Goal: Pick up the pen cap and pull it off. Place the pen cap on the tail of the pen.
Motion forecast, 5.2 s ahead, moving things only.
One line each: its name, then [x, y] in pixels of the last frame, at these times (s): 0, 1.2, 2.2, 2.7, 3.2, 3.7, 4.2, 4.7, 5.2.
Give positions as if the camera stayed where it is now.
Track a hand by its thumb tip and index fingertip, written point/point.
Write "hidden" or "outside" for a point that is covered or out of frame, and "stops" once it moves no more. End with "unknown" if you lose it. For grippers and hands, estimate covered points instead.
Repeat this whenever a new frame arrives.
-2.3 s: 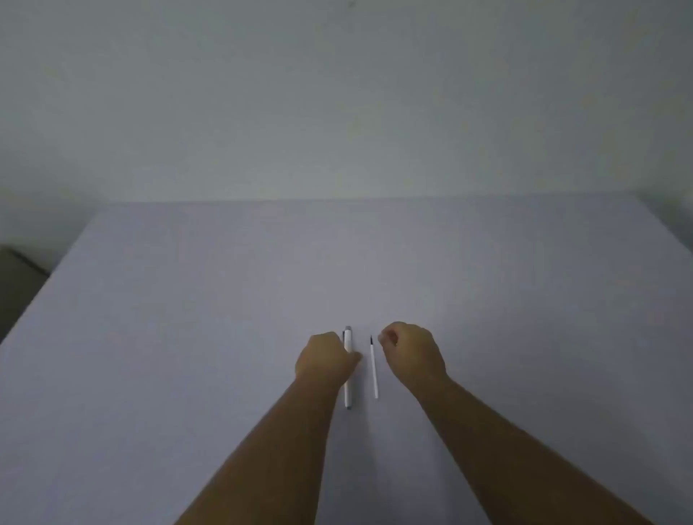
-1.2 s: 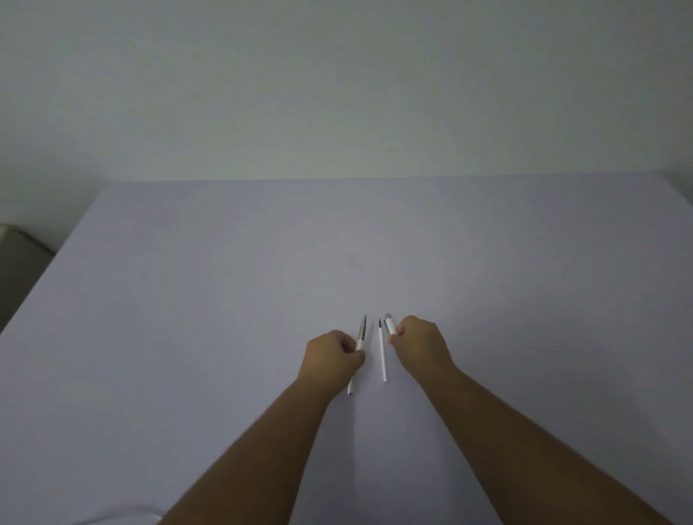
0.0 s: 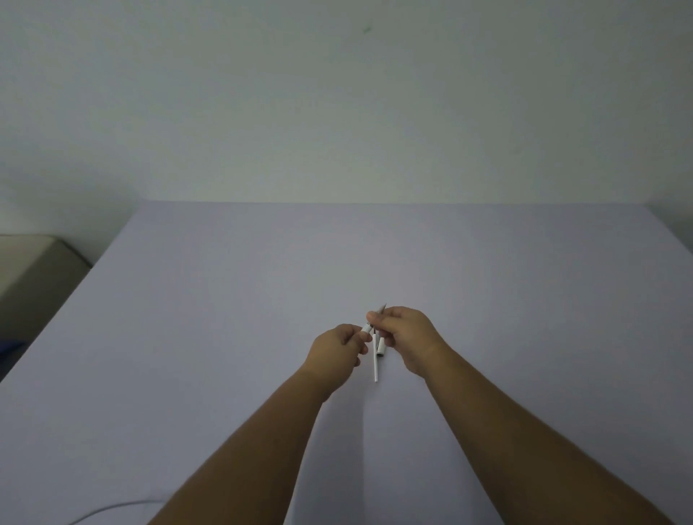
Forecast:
white pen barrel: [356, 340] [352, 324] [351, 316] [348, 314] [342, 323] [349, 339] [354, 340] [349, 345] [351, 346]
silver pen tip section: [378, 315] [374, 302] [370, 294] [380, 283] [394, 298] [394, 339] [389, 346] stops
clear refill with dark end: hidden hidden hidden [365, 297] [359, 308] [364, 326] [370, 326] [413, 348] [410, 354]
left hand: [360, 330]/[369, 336] [353, 314]/[360, 324] [349, 304]/[357, 314] [350, 304]/[358, 313] [344, 319]/[357, 316] [350, 336]/[361, 333] [356, 334]/[366, 331] [351, 341]/[356, 341] [354, 344]/[358, 339]
right hand: [367, 314]/[367, 323] [365, 303]/[362, 300] [364, 290]/[363, 292] [374, 288]/[367, 280] [393, 298]/[390, 295] [395, 346]/[397, 340] [384, 321]/[385, 328] [412, 333]/[411, 343] [404, 337]/[409, 344]

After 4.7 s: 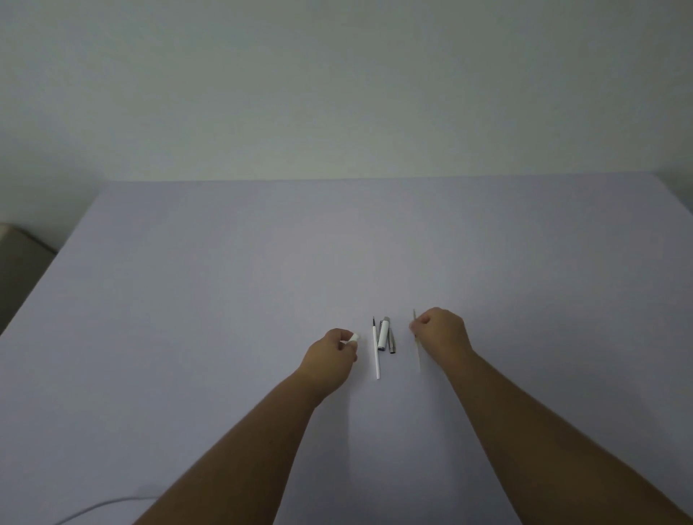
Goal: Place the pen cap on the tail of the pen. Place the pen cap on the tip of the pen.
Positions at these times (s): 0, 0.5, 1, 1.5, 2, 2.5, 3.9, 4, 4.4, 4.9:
silver pen tip section: [391, 341] [391, 341] [391, 341] [391, 341] [391, 341] [391, 341] [390, 293] [389, 294] [371, 311] [372, 305]
white refill with black tip: [376, 349] [376, 349] [375, 345] [374, 316] [373, 316] [367, 323] [367, 326] [368, 326] hidden hidden
left hand: [350, 338]/[356, 336] [353, 341]/[358, 335] [350, 346]/[347, 338] [347, 356]/[346, 349] [355, 347]/[355, 343] [360, 342]/[360, 335] [359, 346]/[365, 331] [358, 346]/[365, 331] [361, 340]/[358, 334] [360, 333]/[356, 327]
right hand: [415, 325]/[415, 336] [406, 329]/[411, 335] [374, 351]/[385, 354] [372, 329]/[368, 335] [367, 329]/[365, 335] [390, 318]/[386, 326] [387, 297]/[386, 296] [385, 298]/[384, 299] [365, 318]/[363, 309] [363, 303]/[363, 310]

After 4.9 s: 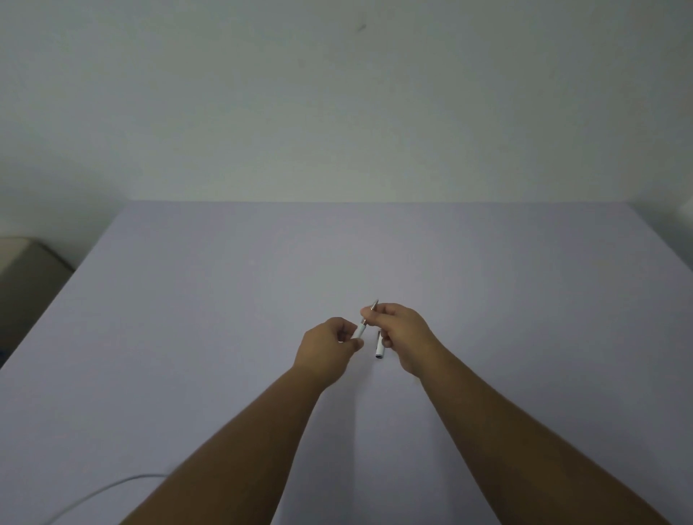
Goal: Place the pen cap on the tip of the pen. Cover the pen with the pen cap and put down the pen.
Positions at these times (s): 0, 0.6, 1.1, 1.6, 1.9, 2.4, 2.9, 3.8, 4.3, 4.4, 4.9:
white pen barrel: [355, 338] [354, 333] [359, 336] [356, 334] [358, 335] [359, 336] [361, 337] [361, 354] [349, 363] stops
white pen cap: [380, 344] [380, 344] [380, 344] [380, 344] [380, 344] [380, 344] [380, 344] [380, 344] [379, 344] [380, 343] [376, 304]
silver pen tip section: [370, 312] [367, 314] [374, 316] [371, 310] [371, 312] [371, 318] [375, 315] [378, 317] [357, 330] [356, 329] [365, 329]
left hand: [360, 337]/[356, 332] [358, 337]/[355, 331] [363, 338]/[357, 332] [360, 336]/[355, 331] [361, 337]/[355, 332] [365, 339]/[358, 333] [364, 338]/[356, 334] [374, 342]/[366, 341] [356, 356]/[353, 363] [355, 358]/[352, 362] [360, 355]/[357, 358]
right hand: [363, 310]/[362, 316] [360, 300]/[367, 317] [357, 304]/[372, 322] [360, 305]/[365, 315] [359, 307]/[362, 315] [363, 302]/[366, 315] [362, 307]/[374, 322] [363, 311]/[375, 324] [382, 336]/[388, 342] [380, 337]/[386, 341] [373, 300]/[373, 307]

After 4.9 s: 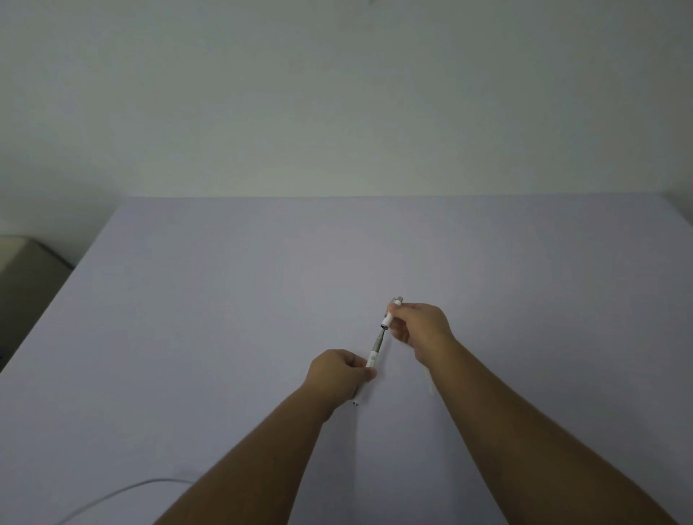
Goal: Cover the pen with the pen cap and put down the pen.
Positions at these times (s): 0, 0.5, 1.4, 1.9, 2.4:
white pen cap: [391, 313] [380, 330] [367, 336] stops
right hand: [387, 308]/[387, 315] [374, 327]/[373, 333] [409, 365]/[407, 369] [398, 359]/[400, 363] [396, 357]/[399, 363]

